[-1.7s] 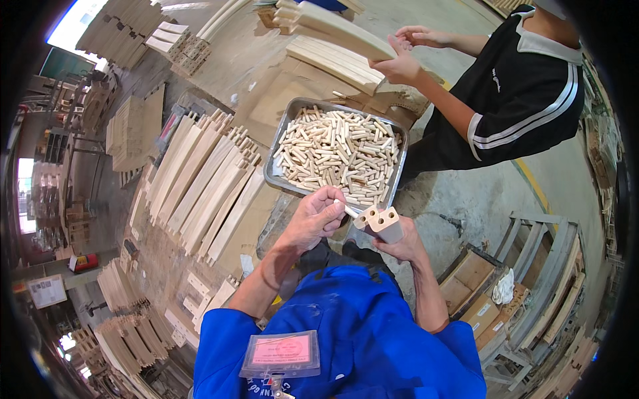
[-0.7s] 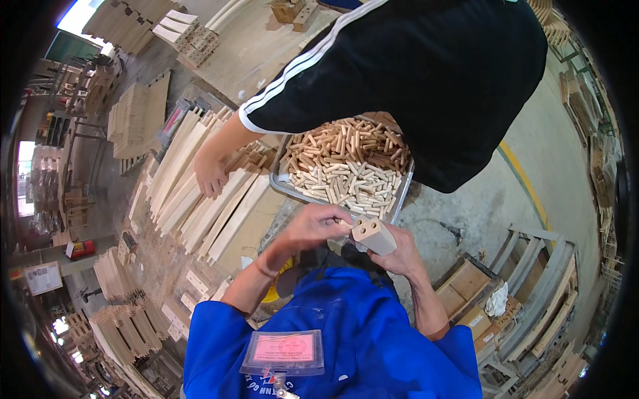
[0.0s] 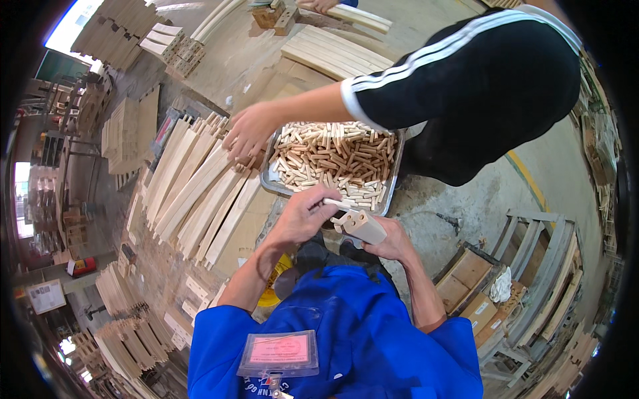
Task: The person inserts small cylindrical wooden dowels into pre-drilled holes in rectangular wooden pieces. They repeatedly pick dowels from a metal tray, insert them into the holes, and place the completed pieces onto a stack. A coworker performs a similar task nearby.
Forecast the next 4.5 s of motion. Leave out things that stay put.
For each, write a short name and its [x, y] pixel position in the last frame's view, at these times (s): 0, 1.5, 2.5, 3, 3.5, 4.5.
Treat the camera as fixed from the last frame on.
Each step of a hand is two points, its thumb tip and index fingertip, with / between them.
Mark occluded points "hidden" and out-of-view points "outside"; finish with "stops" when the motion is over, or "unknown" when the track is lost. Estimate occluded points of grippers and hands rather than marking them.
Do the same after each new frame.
pair of drilled wooden rails: [363, 227] [369, 211] [370, 226] [368, 231] [377, 220] [362, 237]
left hand: [334, 207]/[339, 200] [318, 161]/[317, 156] [343, 217]/[339, 215] [340, 220]/[339, 214] [330, 158]/[331, 151] [325, 237]/[321, 229]
right hand: [366, 244]/[359, 219] [368, 231]/[367, 210] [365, 243]/[365, 217] [366, 250]/[365, 225] [369, 238]/[375, 216] [354, 243]/[352, 216]

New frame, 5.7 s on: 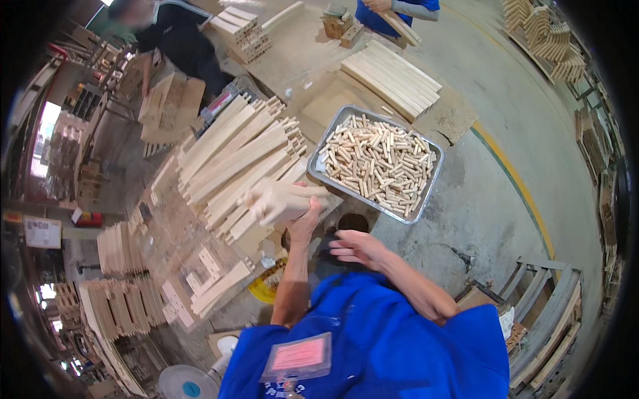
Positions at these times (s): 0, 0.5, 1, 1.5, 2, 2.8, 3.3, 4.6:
pair of drilled wooden rails: [285, 202] [276, 201] [226, 148] [252, 162] stops
pair of drilled wooden rails: [379, 90] [379, 90] [379, 90] [389, 92] [385, 74] [454, 228] [427, 224] [416, 219]
left hand: [314, 195]/[291, 179] [327, 197]/[313, 179] [230, 161]/[213, 148] [215, 157]/[200, 138] [234, 166]/[222, 156] [375, 145]/[371, 144] [373, 151]/[375, 149] [381, 152]/[383, 149]
right hand: [344, 232]/[336, 236] [406, 230]/[401, 230] [401, 189]/[408, 180] [393, 104]/[397, 89] [392, 86]/[395, 71] [433, 249]/[441, 224] [419, 249]/[422, 213] [408, 245]/[419, 212]

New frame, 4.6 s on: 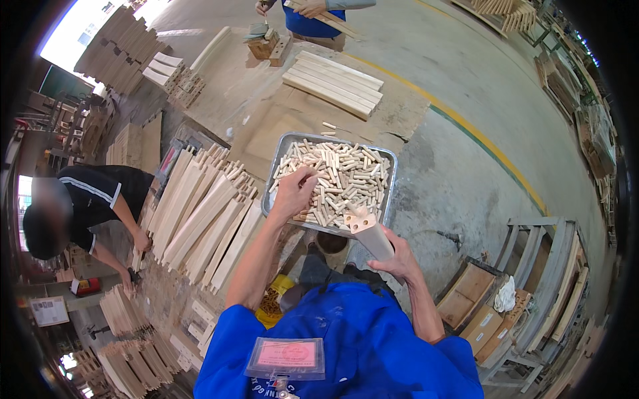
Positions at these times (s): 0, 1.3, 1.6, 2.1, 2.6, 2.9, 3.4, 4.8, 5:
pair of drilled wooden rails: [371, 235] [347, 249] [355, 244] [381, 254] [389, 259] [395, 255] [388, 255] [351, 240] [350, 244]
small wooden dowel: [313, 176] [314, 226] [320, 219] hidden hidden hidden hidden hidden hidden
left hand: [315, 179]/[318, 175] [312, 230]/[311, 226] [321, 219]/[324, 218] [301, 211]/[301, 211] [316, 206]/[314, 201] [325, 254]/[321, 250] [333, 213]/[334, 206] [318, 221]/[318, 218] [320, 225]/[312, 220]
right hand: [370, 264]/[375, 225] [354, 272]/[355, 234] [357, 269]/[362, 230] [371, 275]/[380, 239] [376, 277]/[389, 246] [382, 275]/[394, 241] [376, 276]/[385, 243] [358, 265]/[359, 226] [356, 267]/[357, 229]

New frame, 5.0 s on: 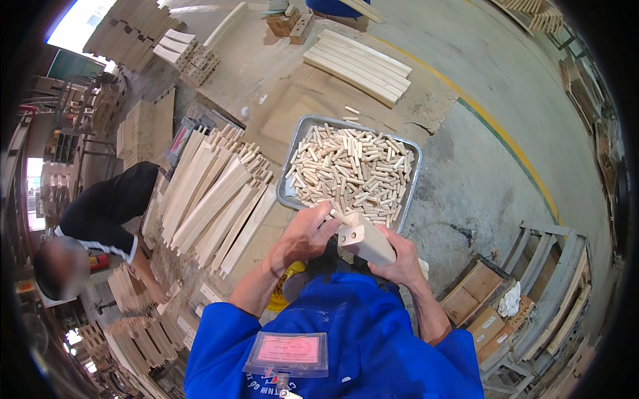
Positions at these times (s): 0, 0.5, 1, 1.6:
pair of drilled wooden rails: [369, 242] [384, 229] [391, 232] [383, 232]
small wooden dowel: hidden hidden [356, 217] [337, 221]
left hand: [341, 222]/[333, 215] [326, 171]/[321, 166] [347, 211]/[349, 208] [343, 216]/[342, 216]
right hand: [372, 265]/[378, 226] [382, 253]/[391, 217] [382, 256]/[394, 216] [384, 248]/[397, 216]

